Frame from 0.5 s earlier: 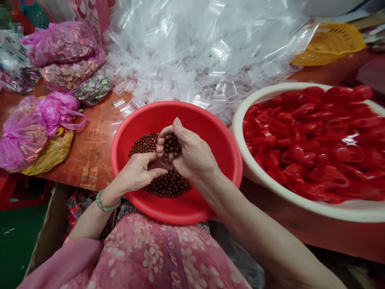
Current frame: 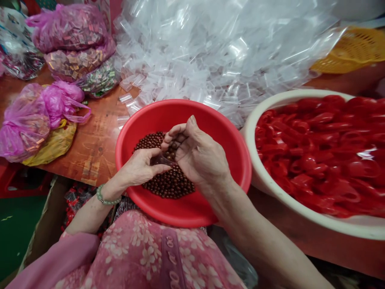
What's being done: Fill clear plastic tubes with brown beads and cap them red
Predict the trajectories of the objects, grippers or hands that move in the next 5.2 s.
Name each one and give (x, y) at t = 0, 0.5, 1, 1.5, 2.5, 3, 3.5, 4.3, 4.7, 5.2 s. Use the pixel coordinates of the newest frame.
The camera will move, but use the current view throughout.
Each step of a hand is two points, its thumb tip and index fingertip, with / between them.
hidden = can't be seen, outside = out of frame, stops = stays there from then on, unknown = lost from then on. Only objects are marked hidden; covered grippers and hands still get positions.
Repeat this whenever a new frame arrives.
clear plastic tube: (162, 161) (170, 167) (168, 160) (167, 155) (173, 154) (174, 152) (178, 156) (156, 148) (161, 153) (165, 156)
red plastic cap: hidden hidden hidden hidden hidden hidden (330, 148) (174, 154) (182, 158) (179, 150)
left hand: (171, 169)/(170, 165) (174, 174)/(175, 167) (174, 168)/(178, 161) (175, 167)/(177, 160) (181, 173)/(184, 151) (190, 170)/(184, 155) (195, 166)/(185, 156) (176, 152)/(167, 148) (181, 157)/(174, 152) (179, 161)/(179, 156)
right hand: (194, 106)/(174, 134) (200, 117)/(187, 141) (183, 161)/(186, 163) (192, 178)/(186, 183) unknown

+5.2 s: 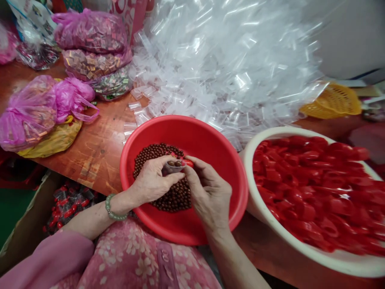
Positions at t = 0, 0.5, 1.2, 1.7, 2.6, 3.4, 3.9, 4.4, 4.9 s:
clear plastic tube: (172, 168) (173, 170) (170, 170) (168, 167) (165, 165) (166, 173) (166, 166) (169, 169) (165, 172)
red plastic cap: (187, 164) (200, 158) (181, 160) (188, 159) (173, 155) (172, 159) (170, 159) (175, 162) (175, 159)
left hand: (187, 175)/(186, 170) (188, 180)/(183, 173) (183, 179)/(181, 174) (179, 175)/(181, 167) (185, 173)/(174, 173) (166, 145)/(176, 173) (180, 172)/(176, 174) (177, 177)/(173, 181) (175, 147)/(176, 174)
right hand: (185, 167)/(185, 158) (198, 160)/(197, 148) (184, 165)/(178, 155) (188, 161)/(188, 150) (175, 160)/(173, 153) (154, 179)/(166, 153) (173, 163)/(173, 155) (176, 166)/(175, 160) (151, 182)/(169, 148)

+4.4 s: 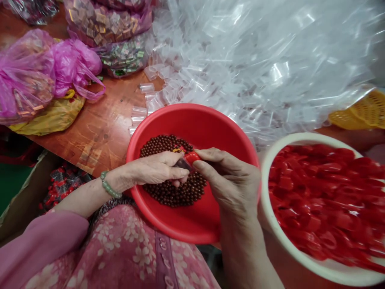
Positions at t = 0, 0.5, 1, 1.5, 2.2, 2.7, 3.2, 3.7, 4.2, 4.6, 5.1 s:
clear plastic tube: (183, 165) (181, 168) (179, 171) (221, 162) (174, 176) (108, 200) hidden hidden hidden hidden hidden
red plastic cap: (192, 158) (195, 155) (185, 159) (248, 151) (182, 159) (108, 189) hidden hidden hidden hidden hidden
clear plastic tube: hidden hidden hidden hidden hidden hidden hidden hidden (136, 112) (179, 160) (183, 176)
handful of brown beads: hidden hidden hidden hidden hidden hidden hidden hidden (186, 163) (216, 145) (226, 151)
left hand: (191, 175)/(186, 180) (200, 142)/(192, 172) (182, 147)/(183, 159) (178, 119)/(197, 146) (181, 133)/(200, 167) (103, 174)/(116, 196) (79, 177)/(80, 184) (140, 113)/(144, 110) (134, 106)/(137, 98) (188, 169)/(186, 159) (192, 188)/(196, 165)
right hand: (192, 163)/(193, 156) (159, 177)/(189, 141) (169, 172)/(183, 151) (183, 167)/(238, 136) (160, 176)/(180, 149) (133, 200)/(123, 178) (175, 149)/(180, 147) (142, 175)/(147, 167) (174, 143)/(170, 155) (240, 101)/(209, 131) (248, 109)/(223, 135)

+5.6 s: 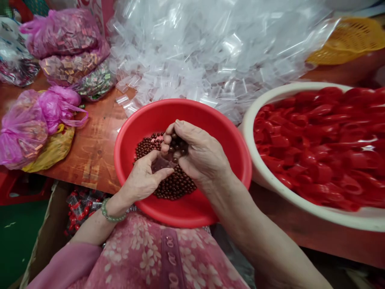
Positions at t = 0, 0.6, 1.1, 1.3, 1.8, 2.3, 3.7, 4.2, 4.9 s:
clear plastic tube: (161, 165) (167, 167) (162, 161) (162, 159) (164, 160) (156, 153) (166, 157) (172, 161) (162, 161)
left hand: (175, 169)/(174, 158) (181, 175)/(178, 168) (173, 171)/(177, 166) (174, 170)/(179, 165) (172, 168)/(176, 160) (165, 161)/(168, 155) (177, 158)/(183, 157) (191, 173)/(188, 160) (168, 182)/(177, 151)
right hand: (172, 120)/(169, 133) (176, 124)/(175, 129) (180, 146)/(182, 140) (175, 150)/(175, 148) (169, 160)/(169, 164) (168, 141)/(171, 138) (292, 157)/(277, 155) (258, 160)/(247, 152) (221, 147)/(228, 136)

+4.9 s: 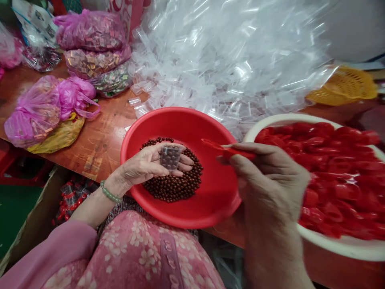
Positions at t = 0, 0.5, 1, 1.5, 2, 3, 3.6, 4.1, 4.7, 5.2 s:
clear plastic tube: (170, 157) (159, 153) (156, 156) (158, 160) (162, 159) (154, 156) (154, 156) (153, 157) (157, 161) (161, 166)
red plastic cap: (227, 149) (179, 161) (177, 164) (171, 151) (181, 157) (156, 147) (156, 148) (157, 151) (160, 151) (163, 155)
left hand: (174, 175)/(185, 150) (175, 163)/(170, 156) (173, 163)/(170, 160) (174, 168)/(179, 162) (174, 169)/(175, 162) (166, 156)/(162, 167) (167, 156)/(161, 167) (172, 163)/(162, 166) (171, 152)/(165, 173) (167, 145)/(166, 162)
right hand: (227, 153)/(233, 144) (180, 173)/(182, 163) (172, 172)/(169, 161) (170, 156)/(169, 144) (184, 162)/(179, 152) (145, 172)/(155, 142) (149, 173)/(153, 146) (157, 158)/(157, 148) (150, 170)/(158, 146) (153, 171)/(158, 148)

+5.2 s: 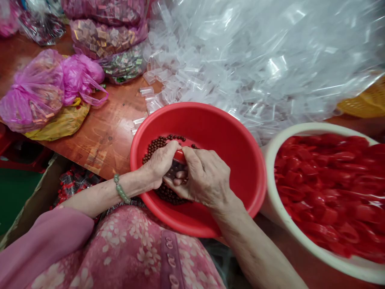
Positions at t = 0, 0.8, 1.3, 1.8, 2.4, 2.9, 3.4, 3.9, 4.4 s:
clear plastic tube: (176, 168) (188, 144) (182, 157) (146, 183) hidden hidden hidden hidden hidden
red plastic cap: (179, 156) (198, 129) (186, 140) (148, 167) hidden hidden hidden hidden hidden
clear plastic tube: hidden hidden hidden hidden hidden hidden (143, 110) (137, 108) (178, 159)
handful of brown beads: hidden hidden hidden hidden hidden hidden hidden (183, 165) (217, 138)
left hand: (184, 144)/(183, 164) (158, 118)/(176, 144) (183, 118)/(205, 149) (140, 156)/(152, 172) (90, 170)/(89, 181) unknown
right hand: (166, 172)/(176, 148) (174, 152)/(200, 119) (167, 161)/(182, 133) (153, 187)/(152, 155) (164, 100)/(163, 102) (178, 128)/(183, 133) (144, 167)/(144, 160) (171, 150)/(168, 164) (244, 95)/(208, 125)

